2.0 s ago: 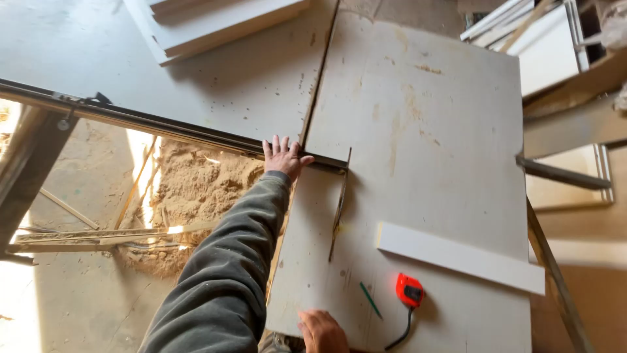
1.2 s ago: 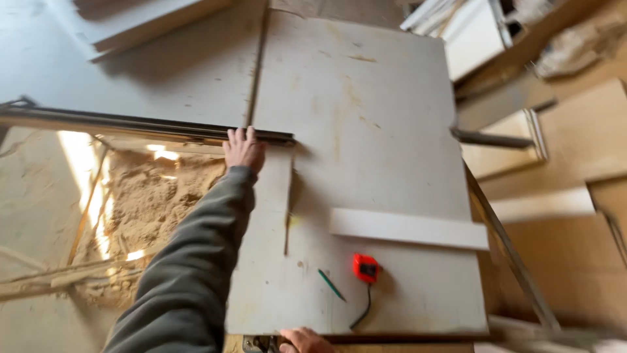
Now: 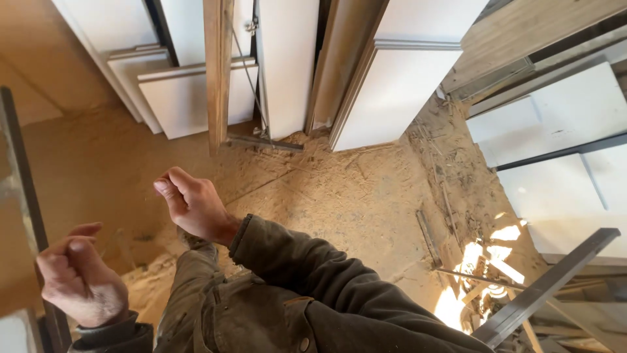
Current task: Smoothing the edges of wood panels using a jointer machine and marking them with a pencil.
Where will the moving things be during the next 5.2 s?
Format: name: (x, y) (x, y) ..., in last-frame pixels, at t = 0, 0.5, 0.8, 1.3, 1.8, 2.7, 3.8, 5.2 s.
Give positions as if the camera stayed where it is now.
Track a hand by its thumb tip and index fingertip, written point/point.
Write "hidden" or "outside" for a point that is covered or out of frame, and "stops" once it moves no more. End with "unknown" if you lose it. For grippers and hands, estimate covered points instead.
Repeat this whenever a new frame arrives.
left hand: (70, 249)/(85, 251) outside/(18, 142) outside/(11, 78) outside outside outside outside unknown
right hand: (158, 184)/(162, 188) (32, 77)/(58, 100) (48, 46)/(55, 55) outside outside outside outside unknown

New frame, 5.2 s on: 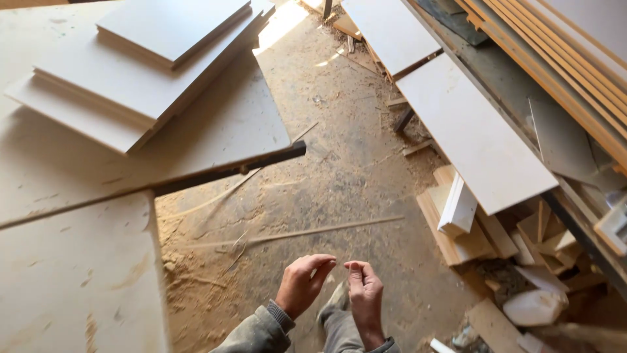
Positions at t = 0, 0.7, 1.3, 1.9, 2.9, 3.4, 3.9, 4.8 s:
left hand: (332, 265)/(331, 259) (372, 81)/(370, 81) outside outside outside outside outside outside
right hand: (354, 265)/(345, 266) (376, 88)/(369, 94) outside/(348, 5) outside outside outside outside outside

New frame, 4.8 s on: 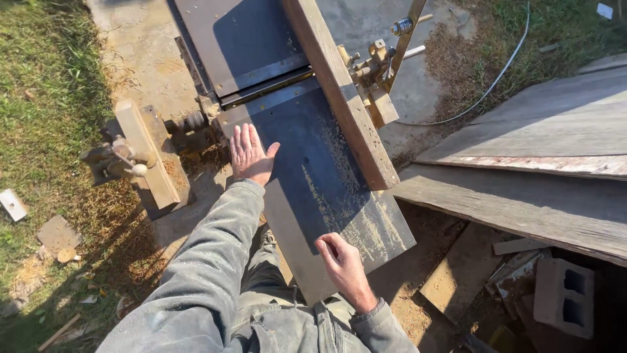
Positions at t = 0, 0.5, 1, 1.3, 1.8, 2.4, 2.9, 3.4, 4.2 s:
left hand: (278, 144)/(248, 124) (345, 175)/(344, 147) (373, 209)/(357, 167) (400, 296)/(404, 258) (428, 311)/(435, 274) (247, 258)/(239, 259) (230, 213)/(227, 214) (234, 223)/(228, 227) (230, 206)/(228, 193)
right hand: (318, 243)/(319, 243) (336, 229)/(335, 226) (341, 271)/(339, 269) (380, 327)/(378, 322) outside (303, 299)/(301, 295) (276, 242)/(277, 240) (269, 248)/(271, 245) (277, 270)/(277, 267)

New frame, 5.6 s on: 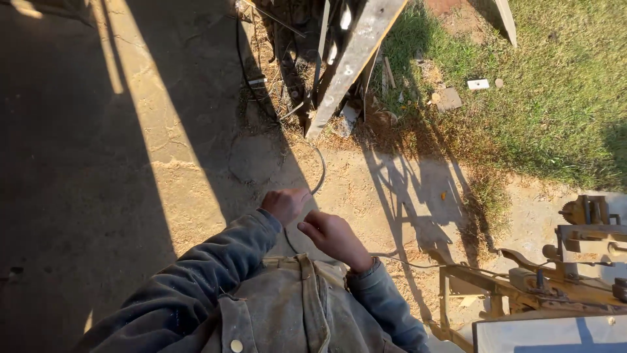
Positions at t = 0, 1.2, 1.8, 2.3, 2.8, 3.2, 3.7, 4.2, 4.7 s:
power plug with black cord: hidden (239, 8) (239, 8) (241, 6) (246, 18) outside outside outside (324, 2)
left hand: (309, 196)/(302, 195) outside outside outside outside outside outside outside outside
right hand: (301, 227)/(308, 228) (144, 25)/(151, 25) outside (234, 16)/(240, 15) (244, 26)/(247, 26) outside outside outside (293, 3)/(300, 3)

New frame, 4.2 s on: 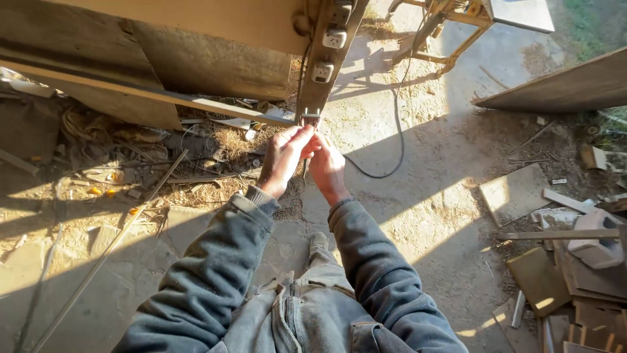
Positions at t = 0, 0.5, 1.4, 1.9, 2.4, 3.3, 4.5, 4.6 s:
power plug with black cord: (311, 122) (333, 57) (328, 35) (330, 25) (318, 30) hidden hidden hidden
left hand: (309, 126)/(317, 137) (343, 54)/(347, 66) (333, 28)/(339, 40) (335, 19)/(338, 32) (381, 119)/(376, 128) (473, 62)/(468, 70) outside outside
right hand: (313, 143)/(308, 135) (336, 81)/(334, 77) (326, 59)/(325, 56) (328, 59)/(329, 63) (388, 123)/(386, 126) (483, 78)/(479, 81) (486, 8)/outside (488, 11)/outside

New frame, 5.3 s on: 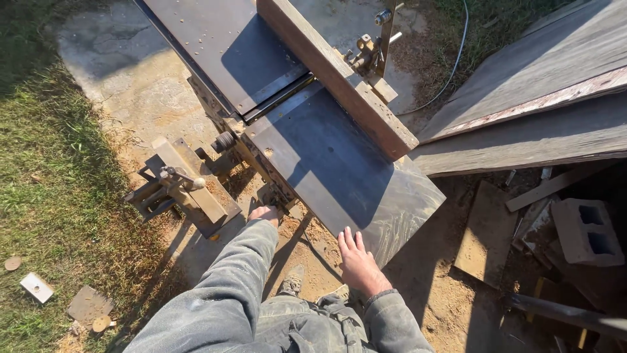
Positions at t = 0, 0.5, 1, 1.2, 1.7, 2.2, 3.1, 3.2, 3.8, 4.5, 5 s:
black jointer switch lever: (266, 204) (280, 212) (280, 212) (280, 212) hidden hidden hidden hidden hidden hidden hidden
left hand: (270, 222)/(266, 223) (290, 245)/(287, 244) (350, 287)/(348, 284) (374, 290)/(377, 283) (365, 290)/(366, 262) outside outside outside outside outside outside
right hand: (343, 268)/(340, 234) (344, 268)/(341, 235) (359, 292)/(363, 262) (368, 305)/(382, 284) outside outside outside outside outside outside outside

